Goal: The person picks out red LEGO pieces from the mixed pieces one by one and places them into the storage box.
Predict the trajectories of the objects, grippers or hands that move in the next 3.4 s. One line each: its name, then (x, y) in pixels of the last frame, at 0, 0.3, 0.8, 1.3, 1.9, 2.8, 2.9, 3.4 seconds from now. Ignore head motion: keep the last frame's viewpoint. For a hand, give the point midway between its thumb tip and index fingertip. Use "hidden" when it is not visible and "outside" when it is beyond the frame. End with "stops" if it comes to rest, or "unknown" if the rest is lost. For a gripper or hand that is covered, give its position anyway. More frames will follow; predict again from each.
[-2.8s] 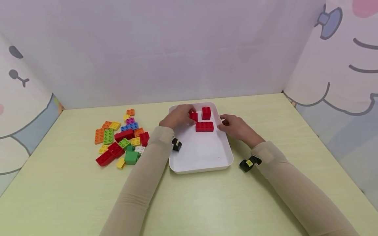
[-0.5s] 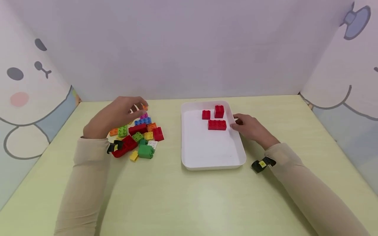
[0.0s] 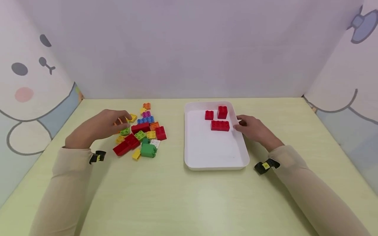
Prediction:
red curved brick: (122, 149) (122, 149) (122, 149) (123, 148) (123, 126) (171, 106) (175, 103) hidden
left hand: (136, 125) (129, 135) (129, 145) (127, 148) (129, 131) (173, 111) (177, 108) unknown

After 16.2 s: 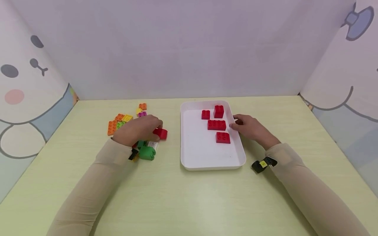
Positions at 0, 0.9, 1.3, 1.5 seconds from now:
red sloped brick: (161, 134) (156, 118) (170, 112) hidden
left hand: (164, 136) (162, 122) (176, 116) unknown

